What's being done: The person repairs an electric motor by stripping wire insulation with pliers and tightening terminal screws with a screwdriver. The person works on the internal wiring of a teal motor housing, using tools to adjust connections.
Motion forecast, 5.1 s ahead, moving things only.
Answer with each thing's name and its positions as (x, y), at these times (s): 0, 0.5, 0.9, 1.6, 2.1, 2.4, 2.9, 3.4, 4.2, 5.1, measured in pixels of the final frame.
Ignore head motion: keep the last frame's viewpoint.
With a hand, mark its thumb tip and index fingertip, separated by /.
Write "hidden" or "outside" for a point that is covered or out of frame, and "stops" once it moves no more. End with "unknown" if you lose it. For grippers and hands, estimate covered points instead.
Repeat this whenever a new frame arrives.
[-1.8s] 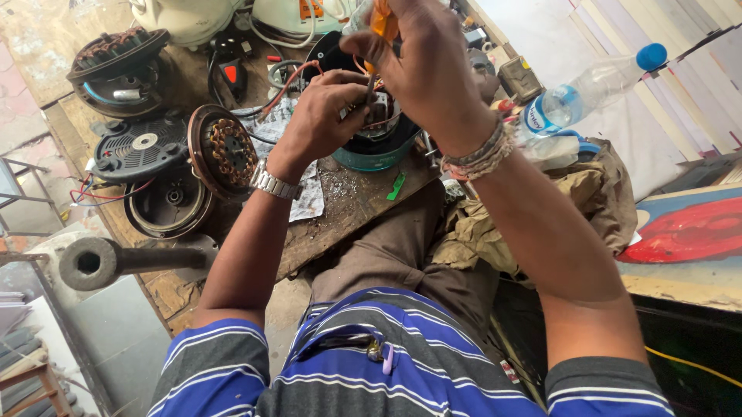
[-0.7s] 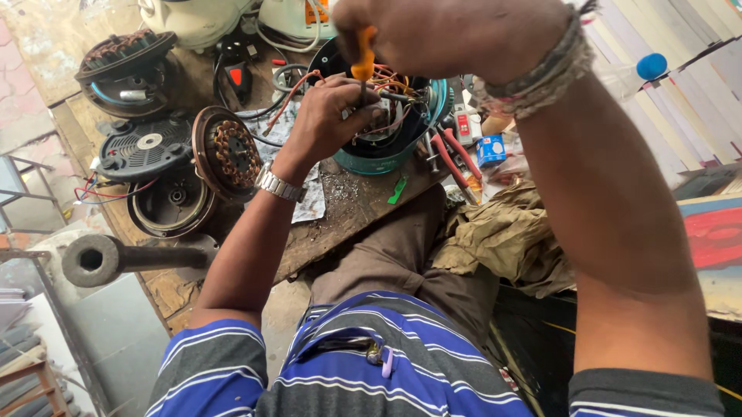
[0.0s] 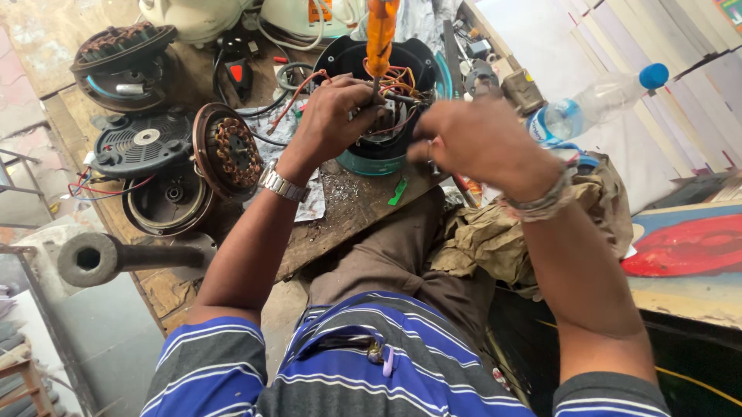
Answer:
right hand: (410, 151)/(423, 128) (389, 167)/(401, 134) (405, 153)/(393, 128) (392, 114)/(389, 108) (392, 116)/(390, 117) (389, 147)/(385, 132) (404, 142)/(408, 134) (403, 131)/(407, 134) (393, 141)/(393, 144) (395, 134)/(398, 138)

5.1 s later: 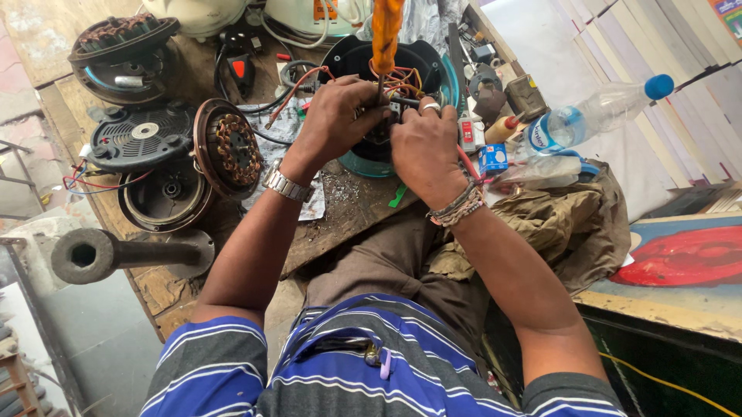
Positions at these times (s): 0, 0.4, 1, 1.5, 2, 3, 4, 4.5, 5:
orange-handled screwdriver: (384, 53) (392, 51) (440, 84) (444, 76) (360, 81) (358, 62) (379, 64) (380, 63) (381, 53)
left hand: (387, 111)/(377, 104) (392, 111)/(376, 101) (392, 119)/(394, 109) (443, 92)/(432, 72) (369, 100)/(356, 73) (386, 83)/(362, 65) (406, 78)/(376, 61) (407, 76)/(375, 65) (395, 76)/(370, 15)
right hand: (400, 136)/(403, 139) (400, 134)/(401, 135) (398, 134)/(400, 134) (390, 136)/(398, 124) (383, 140)/(393, 137) stops

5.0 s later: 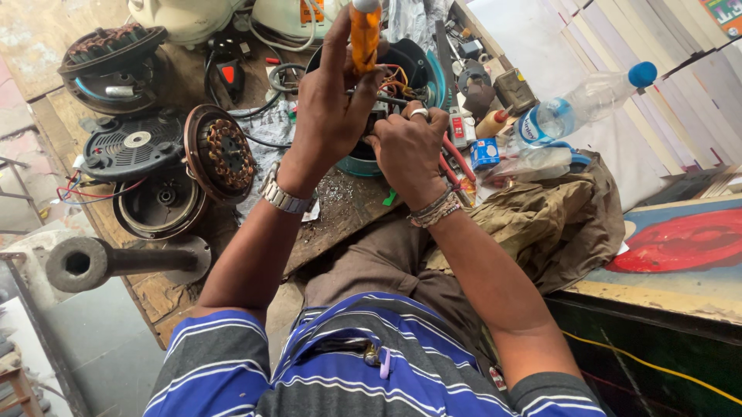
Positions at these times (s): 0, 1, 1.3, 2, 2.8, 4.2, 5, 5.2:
orange-handled screwdriver: (364, 51) (360, 47) (362, 49) (376, 50) (382, 46) (394, 49) (379, 47) (367, 36)
left hand: (380, 74)/(351, 13) (384, 64)/(360, 18) (377, 68)/(358, 17) (388, 69)/(369, 22) (395, 63)/(377, 22) (401, 67)/(382, 3) (411, 59)/(393, 74) (395, 45)/(387, 52)

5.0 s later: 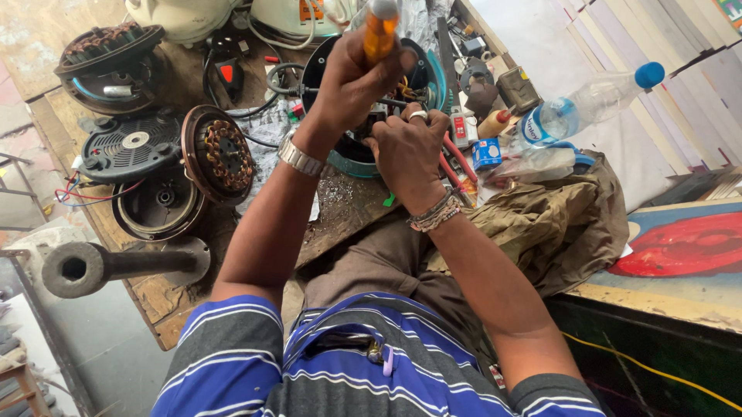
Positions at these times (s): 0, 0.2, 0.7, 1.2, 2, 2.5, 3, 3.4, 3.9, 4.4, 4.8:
orange-handled screwdriver: (377, 49) (367, 37) (383, 43) (382, 48) (344, 164) (493, 230) (460, 125) (457, 120) (453, 112) stops
left hand: (410, 60)/(392, 75) (393, 47)/(386, 53) (417, 61)/(392, 73) (409, 62)/(393, 61) (334, 179)/(330, 160) (429, 278)/(466, 281) (338, 155)/(318, 129) (321, 119)/(304, 90) (326, 125)/(307, 97) (309, 121)/(300, 100) (340, 136)/(304, 105)
right hand: (368, 141)/(380, 141) (369, 141)/(380, 141) (369, 142)/(381, 143) (368, 145)/(378, 138) (376, 242)/(364, 220) (488, 244)/(464, 220) (455, 131)/(468, 119) (448, 74)/(433, 73) (444, 88)/(432, 82) (468, 106)/(472, 85) (452, 119)/(457, 82)

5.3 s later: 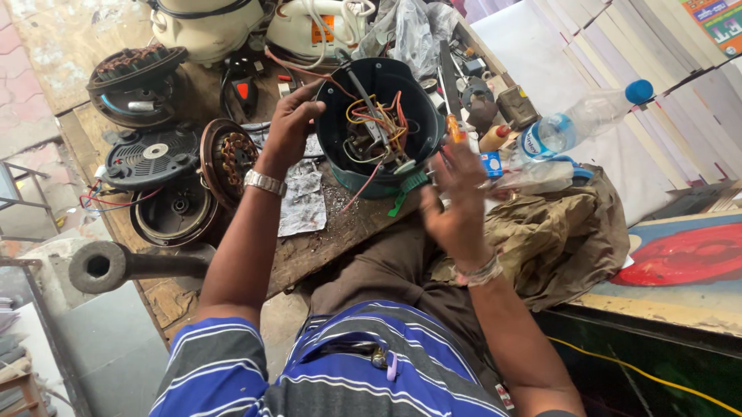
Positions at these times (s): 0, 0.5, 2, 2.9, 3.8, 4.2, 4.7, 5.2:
left hand: (320, 107)/(326, 79) (277, 57)/(282, 43) (381, 128)/(382, 120) (377, 133)/(387, 119) (381, 132)/(386, 123) (378, 117)/(381, 112) stops
right hand: (428, 188)/(432, 156) (365, 206)/(348, 199) (397, 132)/(399, 124) (394, 138)/(397, 131) (386, 142)/(392, 134) (394, 129)/(399, 122) stops

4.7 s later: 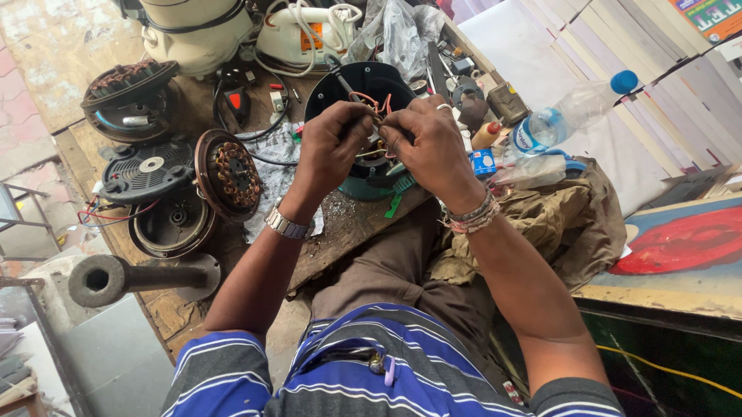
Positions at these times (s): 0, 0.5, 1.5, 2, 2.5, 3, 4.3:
black power cord: (247, 138) (247, 138) (247, 138) (247, 138) (247, 138) (242, 142) (368, 311)
left hand: (370, 121)/(371, 117) (370, 122)/(369, 115) (334, 128)/(316, 86) (296, 174)/(281, 160) (294, 156)/(285, 135) (278, 127)/(271, 125) (425, 319)/(430, 301)
right hand: (381, 131)/(387, 125) (382, 131)/(388, 128) (422, 135)/(432, 114) (423, 262)/(426, 251) (422, 256)/(421, 250) (421, 255)/(419, 250) (410, 309)/(407, 274)

